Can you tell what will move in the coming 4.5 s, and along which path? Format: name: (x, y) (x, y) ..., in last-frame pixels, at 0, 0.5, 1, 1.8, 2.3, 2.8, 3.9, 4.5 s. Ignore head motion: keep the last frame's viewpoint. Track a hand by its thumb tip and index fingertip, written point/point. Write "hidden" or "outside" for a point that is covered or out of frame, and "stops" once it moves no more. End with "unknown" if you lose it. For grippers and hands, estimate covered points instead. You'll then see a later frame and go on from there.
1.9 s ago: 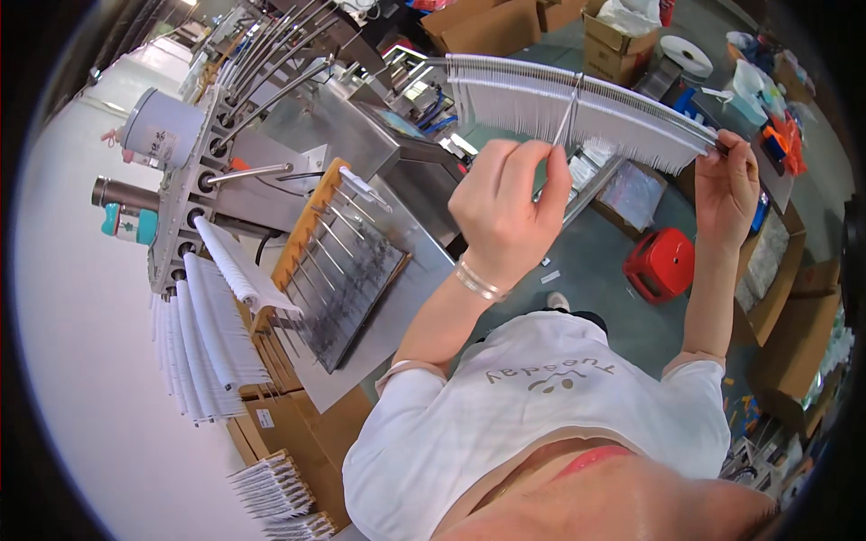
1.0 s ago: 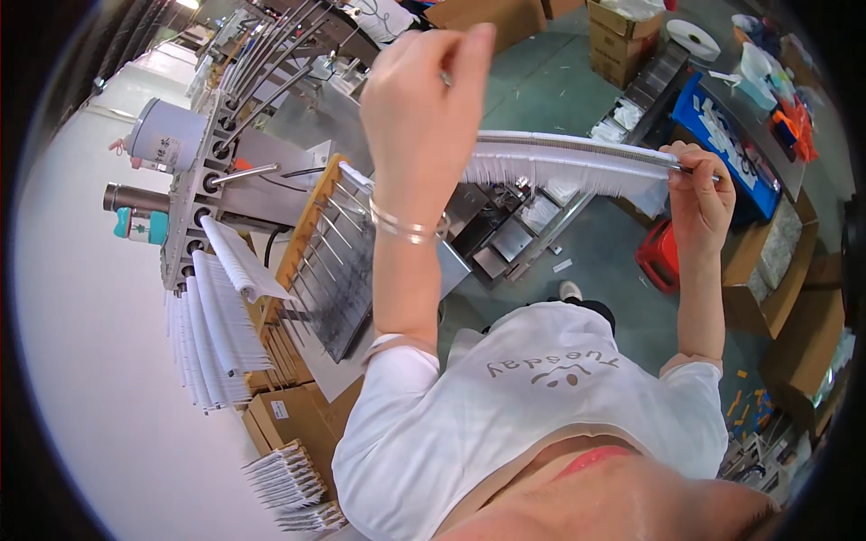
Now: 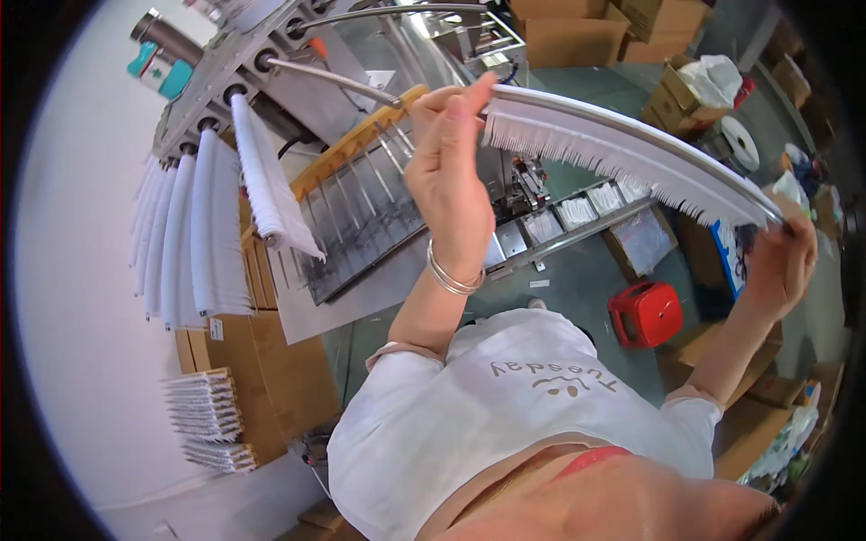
long metal rod: (643, 133) (586, 195) (505, 265) (428, 172) (416, 211) (578, 256) (607, 241) (560, 197)
long bunch of white floss picks: (629, 156) (557, 227) (483, 282) (396, 179) (326, 134) (316, 138) stops
left hand: (452, 107)/(480, 82) (363, 170)/(397, 117) (313, 211)/(359, 139) (297, 191)/(289, 132) (340, 212)/(346, 175) (423, 181)/(386, 191) (519, 316)/(493, 296) (430, 109)/(433, 100)
right hand: (807, 247)/(797, 227) (783, 400)/(779, 374) (690, 484)/(691, 450) (524, 369)/(538, 321) (431, 295)/(419, 205) (620, 505)/(626, 425) (695, 399)/(687, 375) (630, 285)/(627, 266)

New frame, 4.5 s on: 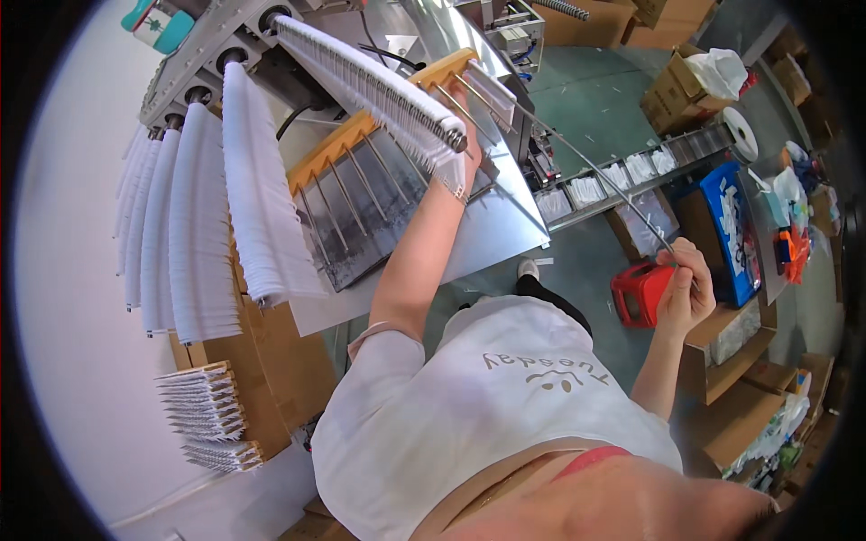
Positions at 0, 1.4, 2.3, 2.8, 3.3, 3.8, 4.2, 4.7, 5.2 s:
long metal rod: (609, 183) (564, 190) (575, 189) (563, 180) (574, 198) (627, 247) (524, 271) (385, 201) (381, 216)
empty wooden peg rack: (359, 128) (359, 128) (359, 128) (359, 128) (359, 128) (359, 128) (359, 128) (359, 128) (310, 157)
short bunch of white floss picks: (490, 92) (490, 92) (490, 92) (494, 99) (534, 148) (640, 252) (538, 264) (415, 193) (423, 182)
left hand: (456, 89)/(457, 80) (453, 79)/(461, 69) (453, 88)/(459, 84) (467, 89)/(470, 83) (501, 124)/(508, 115) (578, 238)/(586, 223) (487, 281)/(489, 269) (355, 232)/(343, 220) (219, 290)/(227, 279)
right hand: (682, 272)/(676, 254) (607, 269)/(608, 260) (620, 257)/(623, 246) (591, 219)/(591, 205) (607, 247)/(606, 234) (700, 295)/(693, 278) (598, 260)/(593, 249) (440, 168)/(436, 163) (519, 65)/(501, 62)

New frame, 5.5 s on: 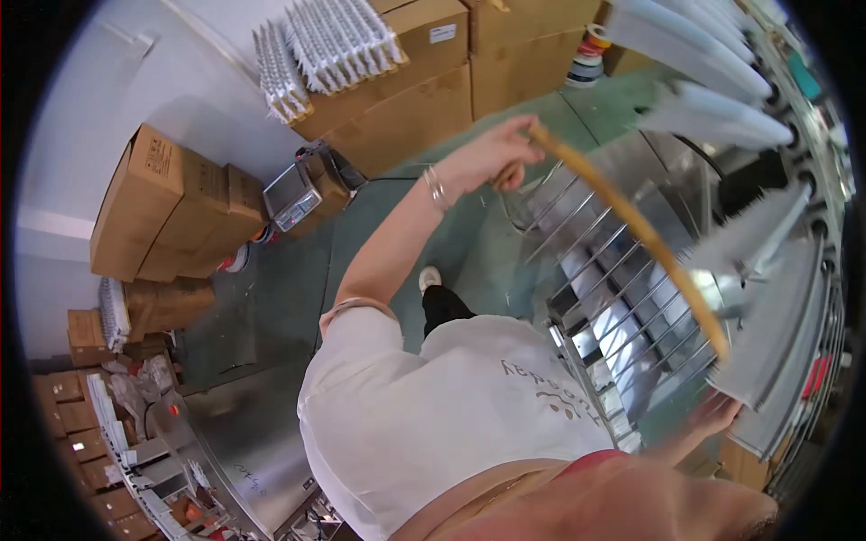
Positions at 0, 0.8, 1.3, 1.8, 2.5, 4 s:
empty wooden peg rack: (647, 233) (614, 14) outside outside stops
wooden peg rack loaded with floss picks: (379, 30) (379, 30) (379, 30) (445, 45) (516, 6) outside
left hand: (534, 149)/(537, 129) (560, 179)/(585, 201) (366, 259)/(372, 260) (394, 207)/(401, 216) outside (538, 484)/(587, 496)
right hand: (737, 402)/(739, 379) (596, 131)/(572, 139) (609, 26)/(598, 42) (491, 56)/(475, 76) (548, 37)/(541, 43) unknown

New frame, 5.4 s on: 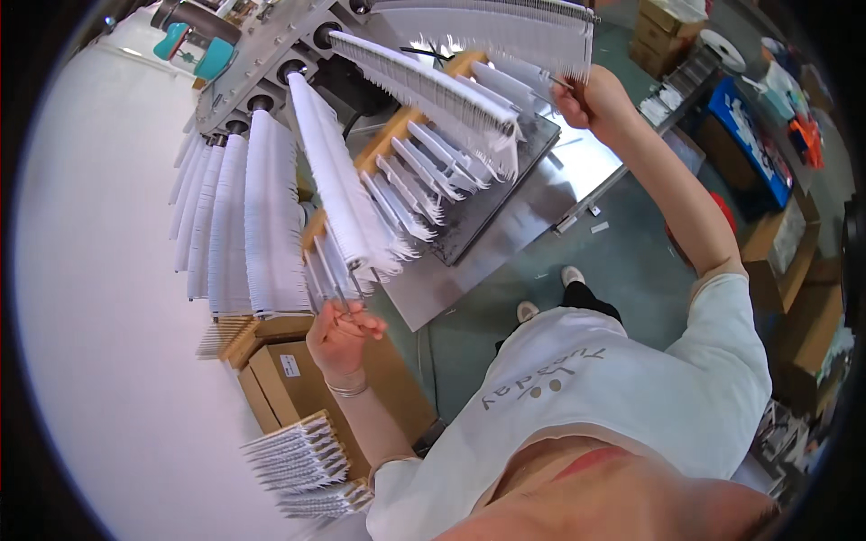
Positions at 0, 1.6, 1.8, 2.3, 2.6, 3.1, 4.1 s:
wooden peg rack loaded with floss picks: (413, 169) (377, 195) (367, 188) (385, 190) (395, 191) (392, 189) (398, 196)
left hand: (323, 307)/(346, 315) (316, 282)/(358, 275) (309, 269)/(351, 261) (329, 272)/(368, 270) (341, 283)/(377, 279) (338, 286)/(380, 276) (349, 288)/(382, 283)
right hand: (562, 62)/(561, 89) (553, 44)/(543, 52) (553, 43)/(539, 52) (555, 52)/(538, 56) (548, 46)/(546, 67) (551, 48)/(542, 64) (555, 50)/(534, 50)

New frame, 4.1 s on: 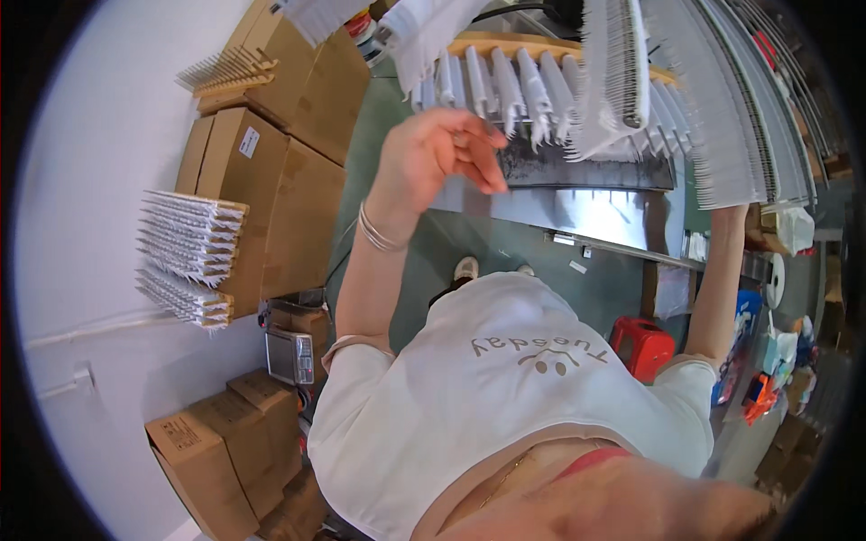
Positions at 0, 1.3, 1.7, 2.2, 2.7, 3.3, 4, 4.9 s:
long metal rod: hidden hidden (578, 161) (577, 204) (445, 315) (402, 290) (350, 230) (319, 189)
short bunch of white floss picks: hidden (588, 144) (579, 177) (578, 222) (507, 288) (442, 240) (385, 204) (423, 163)
left hand: (452, 113)/(488, 142) (545, 167)/(526, 137) (499, 179)/(499, 166) (489, 185)/(495, 177) (427, 337)/(452, 347) (458, 171)/(467, 178) (377, 140)/(390, 151) (425, 84)/(441, 84)
right hand: (738, 156)/(727, 137) (632, 170)/(643, 143) (630, 170)/(632, 164) (650, 233)/(650, 228) (545, 231)/(540, 223) (462, 185)/(481, 192) (394, 375)/(409, 348) (449, 289)/(443, 280)

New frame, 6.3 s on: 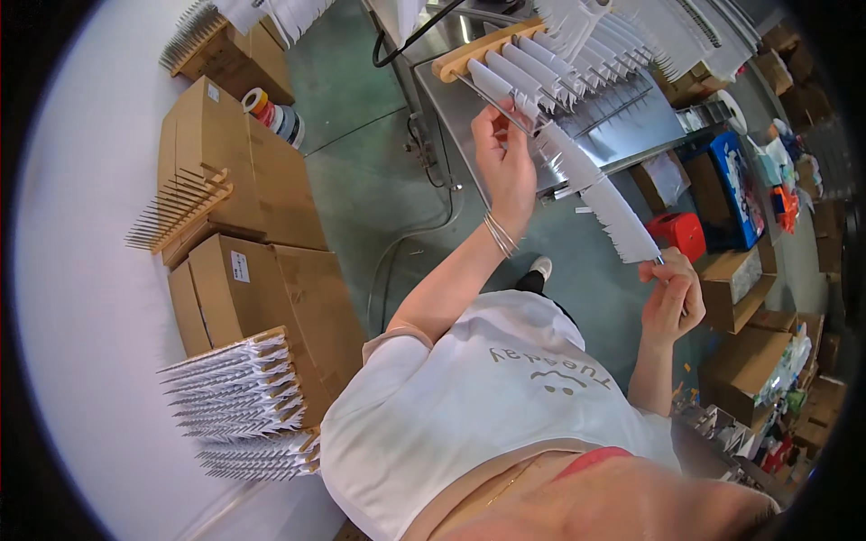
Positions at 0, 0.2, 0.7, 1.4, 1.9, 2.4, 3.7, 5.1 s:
long metal rod: (606, 193) (605, 198) (673, 298) (711, 323) (734, 282) (773, 207) (757, 62) (760, 63)
short bunch of white floss picks: (620, 223) (626, 235) (668, 323) (697, 340) (722, 301) (769, 214) (769, 76) (772, 83)
short bunch of white floss picks: (566, 156) (564, 162) (689, 260) (734, 310) (749, 267) (786, 194) (747, 60) (751, 59)
left hand: (517, 118)/(511, 105) (522, 129)/(523, 121) (652, 177)/(655, 184) (754, 286)/(752, 296) (764, 228)/(758, 243) (754, 231)/(754, 227) (742, 45)/(738, 39) (740, 35)/(735, 31)
right hand: (684, 283)/(657, 270) (691, 299)/(663, 284) (657, 396)/(663, 383) (756, 284)/(748, 285) (764, 249)/(760, 245) (786, 188)/(781, 190) (782, 83)/(776, 78) (784, 90)/(778, 85)

